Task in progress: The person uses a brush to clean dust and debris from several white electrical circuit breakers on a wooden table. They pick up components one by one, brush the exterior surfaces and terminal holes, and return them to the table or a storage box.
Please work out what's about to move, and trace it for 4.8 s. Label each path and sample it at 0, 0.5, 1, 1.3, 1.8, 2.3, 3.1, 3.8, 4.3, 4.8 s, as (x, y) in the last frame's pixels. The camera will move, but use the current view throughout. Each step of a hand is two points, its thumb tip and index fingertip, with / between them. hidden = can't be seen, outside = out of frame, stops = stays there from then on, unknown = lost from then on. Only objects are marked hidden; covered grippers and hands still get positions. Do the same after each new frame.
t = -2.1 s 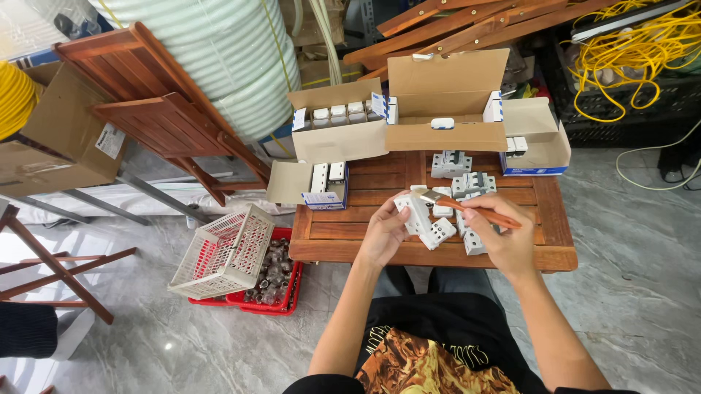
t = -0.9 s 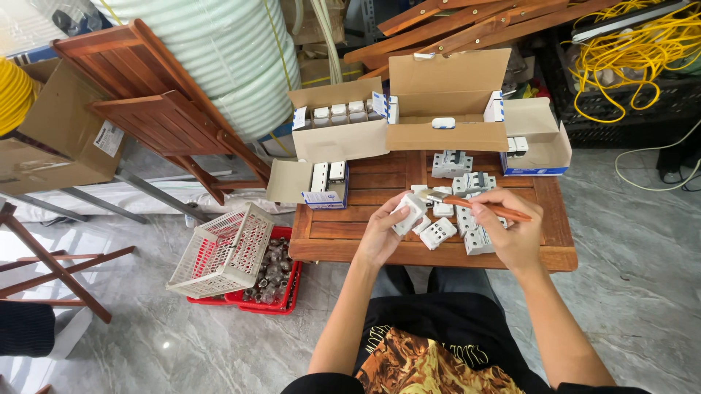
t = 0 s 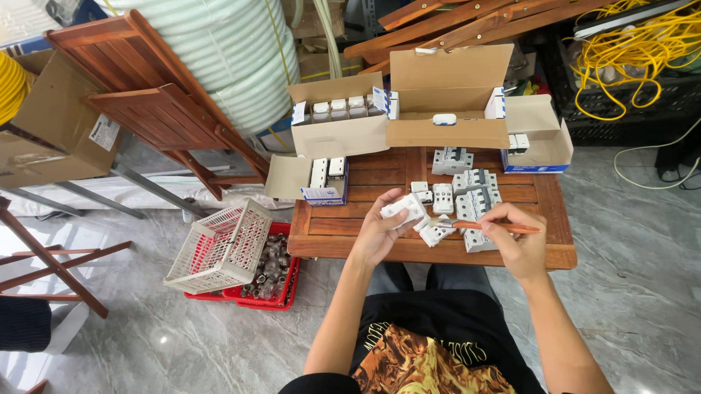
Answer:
small paintbrush with orange wooden handle: (480, 225) (466, 216) (477, 213) (479, 226) (435, 233) (442, 242) (443, 246) (452, 217) (450, 230) (440, 226)
white circuit breaker: (403, 211) (417, 219) (417, 217) (406, 211) (415, 207) (415, 204) (401, 204) (410, 205) stops
left hand: (408, 211)/(401, 192) (425, 220)/(418, 196) (417, 209)/(413, 189) (401, 198)/(402, 184) (395, 197)/(405, 185) (398, 196)/(406, 183) (405, 196)/(397, 182) (396, 191)/(419, 188) (388, 187)/(415, 183) (394, 190)/(418, 187)
right hand: (481, 222)/(480, 229) (465, 215)/(462, 216) (480, 210)/(475, 212) (476, 224)/(475, 227) (432, 236)/(429, 236) (434, 240)/(432, 243) (439, 246)/(436, 250) (450, 219)/(447, 219) (445, 232)/(443, 234) (435, 223)/(432, 224)

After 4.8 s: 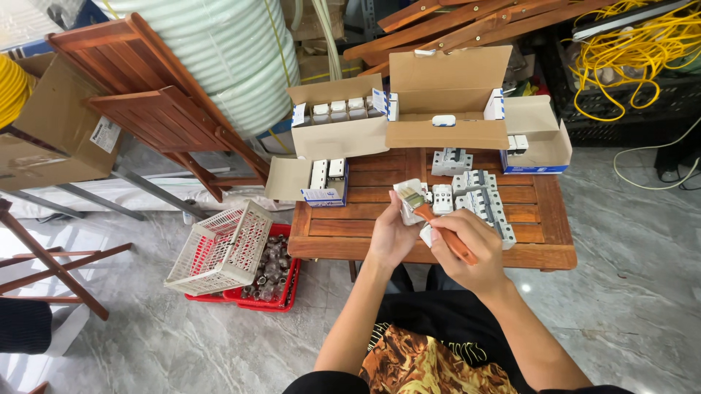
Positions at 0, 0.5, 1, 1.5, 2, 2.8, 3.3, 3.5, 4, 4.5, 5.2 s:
small paintbrush with orange wooden handle: (438, 227) (452, 226) (482, 236) (499, 242) (497, 229) (497, 228) (499, 228) (500, 228) (500, 229) (503, 233) (505, 237)
white circuit breaker: (411, 201) (405, 199) (384, 184) (336, 128) (312, 109) (305, 101) (305, 106) (305, 107) (304, 105) (306, 107) (309, 116)
left hand: (392, 191)/(416, 188) (385, 186)/(409, 181) (367, 178)/(382, 169) (330, 122)/(322, 123) (312, 101)/(298, 108) (308, 95)/(292, 98) (305, 107)/(305, 100) (308, 106)/(306, 101) (298, 109)/(308, 92) (288, 109)/(313, 98) (295, 118)/(311, 109)
right hand: (434, 224)/(431, 225) (449, 227)/(447, 229) (474, 233)/(473, 234) (501, 243)/(500, 242) (497, 229)/(497, 228) (498, 227)/(497, 227) (500, 227)/(499, 227) (501, 227)/(500, 227) (503, 228)/(502, 226) (503, 230)/(502, 233) (503, 229)/(503, 234)

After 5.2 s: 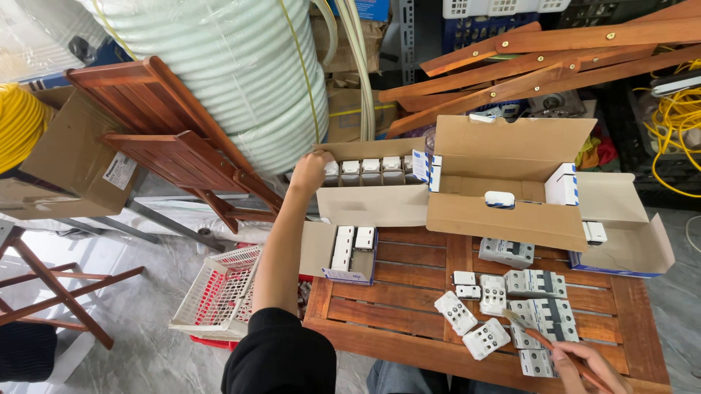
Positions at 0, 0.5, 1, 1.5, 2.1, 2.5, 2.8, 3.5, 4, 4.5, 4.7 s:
small paintbrush with orange wooden handle: (553, 349) (553, 347) (573, 372) outside outside outside outside outside outside outside outside
white circuit breaker: (456, 312) (456, 312) (456, 312) (449, 306) (439, 317) (445, 348) (433, 350) (433, 344) (438, 351) (442, 357) (440, 359)
left hand: (316, 169)/(333, 159) (315, 152)/(323, 144) (409, 303)/(409, 287) (430, 314)/(451, 288) (436, 331)/(436, 305) (450, 364)/(430, 333) (419, 355)/(422, 313) (415, 345)/(422, 306) (419, 352)/(429, 311) (427, 362)/(438, 323) (424, 363)/(441, 325)
right hand: (552, 340)/(550, 343) (559, 348)/(556, 343) (582, 372)/(577, 365) outside outside outside outside outside outside outside outside

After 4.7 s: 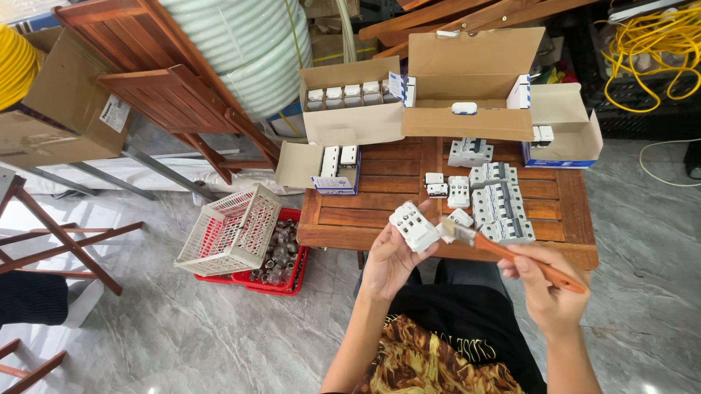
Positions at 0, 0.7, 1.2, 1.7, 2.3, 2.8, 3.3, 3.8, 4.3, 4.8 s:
small paintbrush with orange wooden handle: (508, 256) (492, 267) (482, 277) (476, 271) (480, 271) (491, 257) (497, 261) (492, 244) (483, 234) (481, 234)
white circuit breaker: (414, 227) (411, 223) (410, 218) (409, 215) (407, 217) (414, 223) (414, 214) (413, 197) (419, 199) (428, 209)
left hand: (400, 230)/(415, 205) (395, 224)/(410, 208) (393, 218)/(412, 202) (402, 223)/(410, 201) (406, 229)/(405, 194) (411, 232)/(410, 206) (407, 221)/(403, 199) (404, 196)/(402, 166) (408, 191)/(414, 179) (418, 202)/(427, 191)
right hand: (518, 259)/(513, 248) (495, 268)/(487, 265) (483, 277)/(474, 278) (477, 269)/(471, 273) (482, 271)/(476, 271) (491, 255)/(483, 256) (495, 257)/(487, 261) (491, 240)/(485, 243) (483, 227)/(479, 229) (481, 231)/(475, 231)

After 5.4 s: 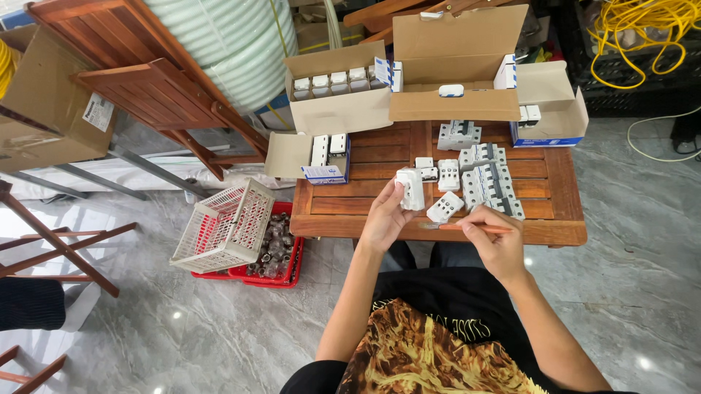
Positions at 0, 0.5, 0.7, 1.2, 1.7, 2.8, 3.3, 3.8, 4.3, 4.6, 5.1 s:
small paintbrush with orange wooden handle: (464, 228) (469, 225) (481, 209) (484, 211) (491, 217) (492, 201) (466, 223) (459, 228) (461, 227) (455, 206) (456, 208)
left hand: (400, 183)/(406, 171) (402, 186)/(409, 170) (405, 188)/(410, 167) (407, 192)/(405, 175) (410, 198)/(406, 180) (406, 190)/(415, 183) (396, 178)/(423, 182) (397, 181)/(420, 184) (395, 179)/(419, 181) (405, 184)/(426, 185) (406, 187)/(423, 185)
right hand: (461, 222)/(457, 227) (465, 219)/(460, 223) (483, 206)/(475, 207) (487, 207)/(478, 208) (490, 211)/(483, 215) (495, 198)/(488, 198) (458, 219)/(453, 221) (453, 226)/(448, 228) (455, 225)/(453, 230) (453, 202)/(448, 204) (451, 205)/(445, 207)

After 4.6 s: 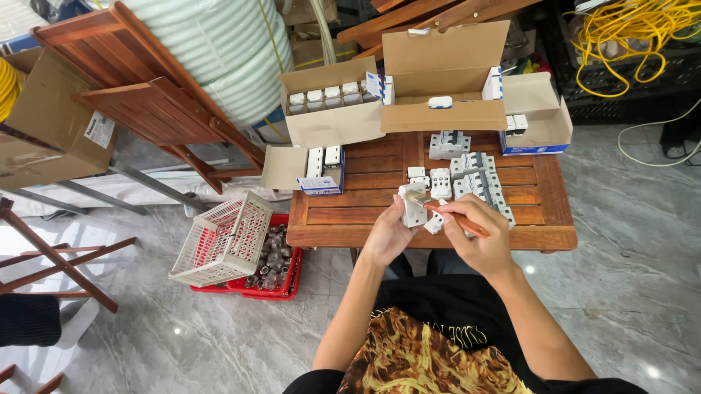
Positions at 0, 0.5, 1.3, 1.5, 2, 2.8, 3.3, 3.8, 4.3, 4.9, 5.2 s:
small paintbrush with orange wooden handle: (447, 214) (448, 217) (457, 216) (470, 212) (472, 213) (452, 239) (476, 227) (456, 229) (443, 240) (440, 247) (463, 212)
right hand: (445, 211)/(439, 213) (443, 213)/(436, 216) (457, 211)/(449, 213) (469, 208)/(462, 210) (473, 209)/(465, 210) (443, 235)/(438, 237) (473, 222)/(465, 225) (458, 226)/(449, 228) (438, 239)/(431, 241) (434, 244)/(428, 248) (462, 208)/(453, 209)

